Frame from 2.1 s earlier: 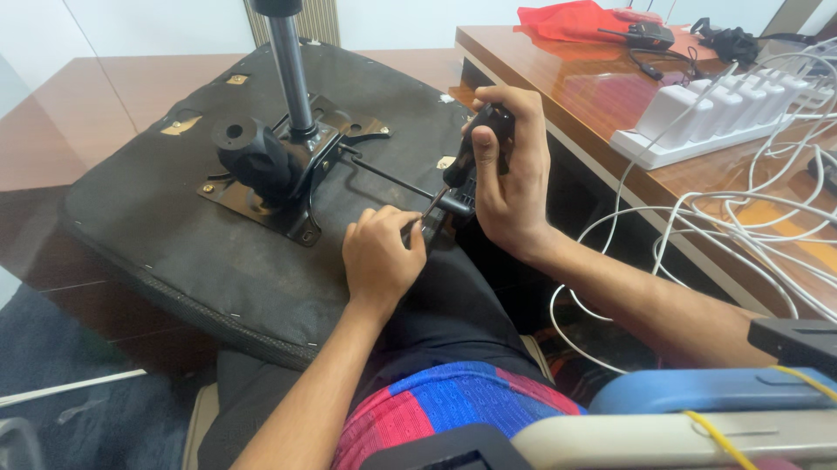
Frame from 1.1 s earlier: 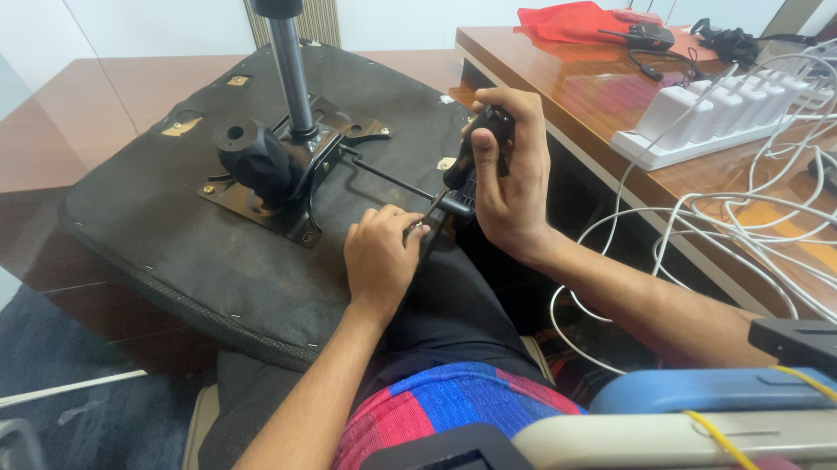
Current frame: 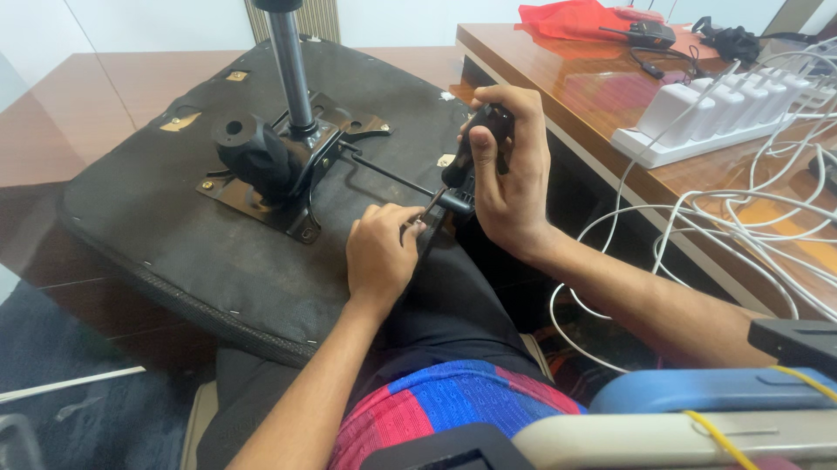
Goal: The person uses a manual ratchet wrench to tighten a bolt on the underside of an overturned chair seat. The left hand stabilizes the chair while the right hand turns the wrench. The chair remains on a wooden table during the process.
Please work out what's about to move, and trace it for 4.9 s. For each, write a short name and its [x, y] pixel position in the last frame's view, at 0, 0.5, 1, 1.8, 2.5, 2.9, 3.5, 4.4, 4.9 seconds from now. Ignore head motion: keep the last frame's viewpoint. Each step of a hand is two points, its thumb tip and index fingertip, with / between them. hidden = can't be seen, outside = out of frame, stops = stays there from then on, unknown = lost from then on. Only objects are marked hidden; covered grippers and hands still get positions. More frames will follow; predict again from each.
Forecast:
black-handled screwdriver-style wrench: [462, 163] [457, 163] [450, 165] [446, 165] [444, 167] stops
right hand: [473, 129]/[485, 103] [461, 135]/[475, 99] [454, 135]/[463, 93] [439, 146]/[462, 94] [433, 154]/[462, 99] [431, 156]/[460, 100] [427, 158]/[451, 100] [450, 147]/[436, 101] [440, 144]/[437, 115]

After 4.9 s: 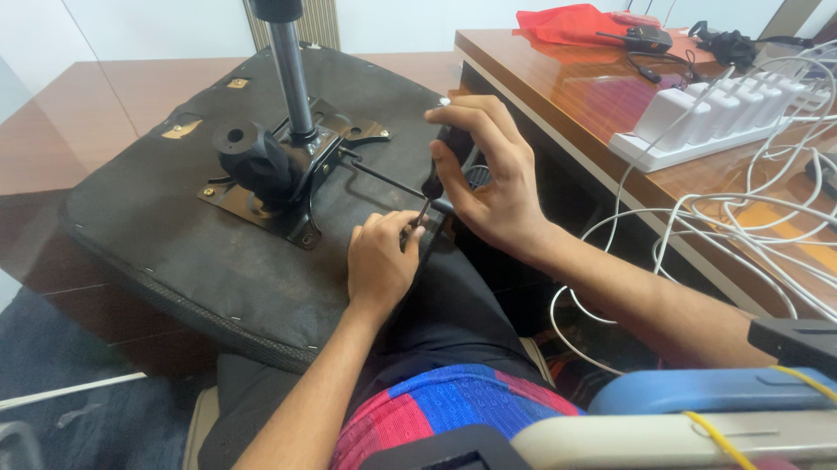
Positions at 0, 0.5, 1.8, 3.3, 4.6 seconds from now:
right hand: [438, 149]/[435, 119] [462, 161]/[434, 118] [453, 150]/[437, 117] [442, 149]/[440, 125] [449, 149]/[446, 128]

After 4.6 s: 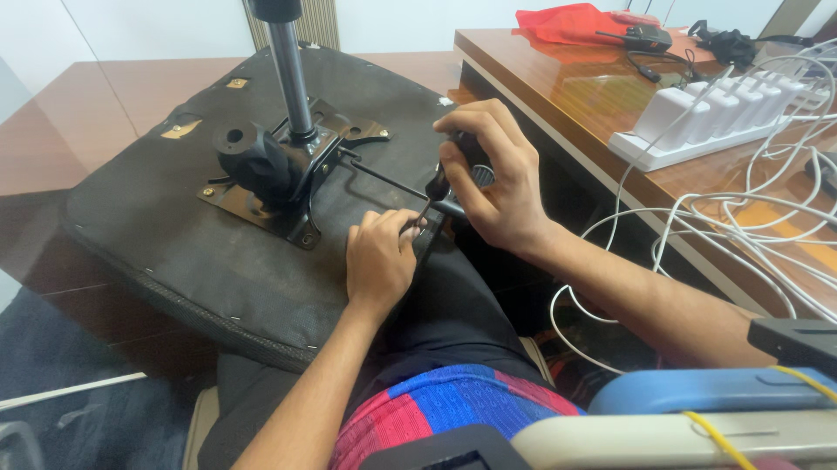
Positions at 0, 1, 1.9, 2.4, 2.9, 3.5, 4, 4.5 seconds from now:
right hand: [449, 150]/[446, 129] [450, 156]/[438, 122] [476, 171]/[438, 113] [456, 155]/[439, 122] [440, 155]/[442, 143] [470, 170]/[439, 121] [446, 157]/[445, 127] [436, 165]/[441, 149]

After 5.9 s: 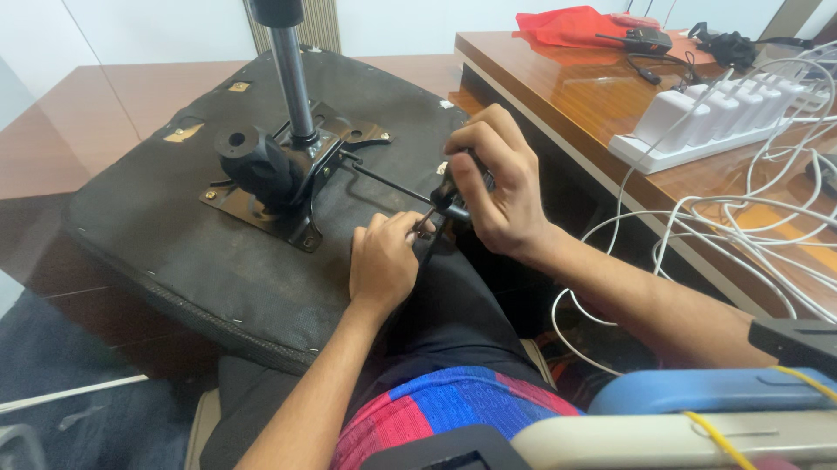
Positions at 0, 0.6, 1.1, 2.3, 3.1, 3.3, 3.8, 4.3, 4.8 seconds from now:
right hand: [457, 159]/[452, 151] [476, 161]/[442, 122] [449, 151]/[445, 138] [473, 167]/[441, 120] [436, 156]/[451, 158] [456, 166]/[454, 156] [464, 164]/[441, 131] [442, 157]/[440, 140] [458, 164]/[445, 146]

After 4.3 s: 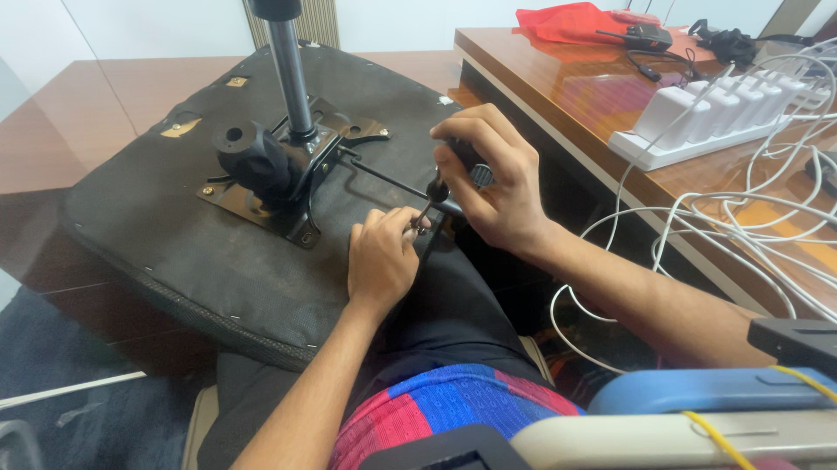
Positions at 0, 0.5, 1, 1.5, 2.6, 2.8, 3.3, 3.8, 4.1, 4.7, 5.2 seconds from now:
left hand: [411, 229]/[424, 224] [409, 229]/[425, 227] [418, 225]/[420, 219] [414, 223]/[425, 222] [423, 227]/[422, 222] [419, 225]/[423, 221] [414, 226]/[424, 221] [411, 226]/[424, 224] [417, 226]/[424, 223] [431, 230]/[408, 228] [428, 226]/[416, 226]
right hand: [442, 153]/[440, 136] [459, 160]/[446, 142] [480, 158]/[437, 110] [456, 145]/[442, 112] [478, 164]/[440, 103] [470, 161]/[440, 117] [453, 153]/[443, 125] [447, 152]/[451, 142] [475, 167]/[440, 122] [465, 157]/[446, 122] [457, 150]/[444, 120]

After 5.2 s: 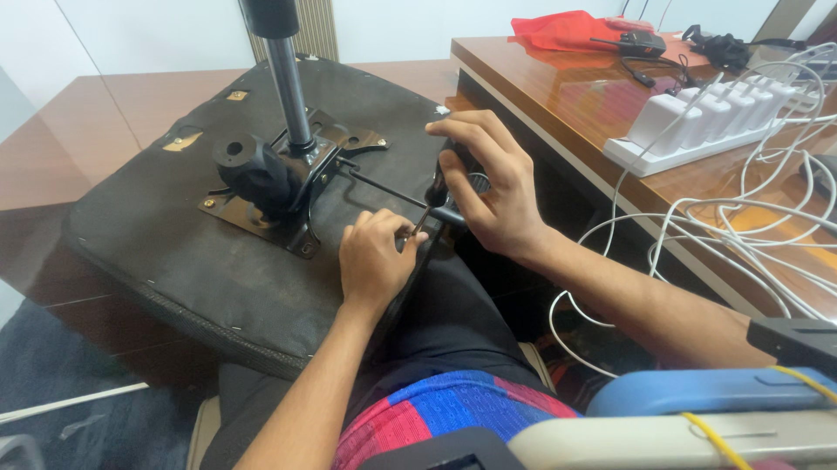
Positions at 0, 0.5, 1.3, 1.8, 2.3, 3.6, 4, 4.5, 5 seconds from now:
left hand: [423, 234]/[411, 234] [416, 233]/[416, 232] [409, 234]/[419, 235] [408, 235]/[420, 237] [407, 236]/[423, 236] [417, 235]/[417, 232] [409, 235]/[420, 234] stops
right hand: [448, 160]/[434, 131] [466, 171]/[429, 131] [438, 157]/[436, 140] [469, 170]/[435, 129] [450, 159]/[439, 127] [459, 162]/[430, 125] [440, 158]/[436, 140] [462, 162]/[428, 121] [437, 157]/[433, 141]

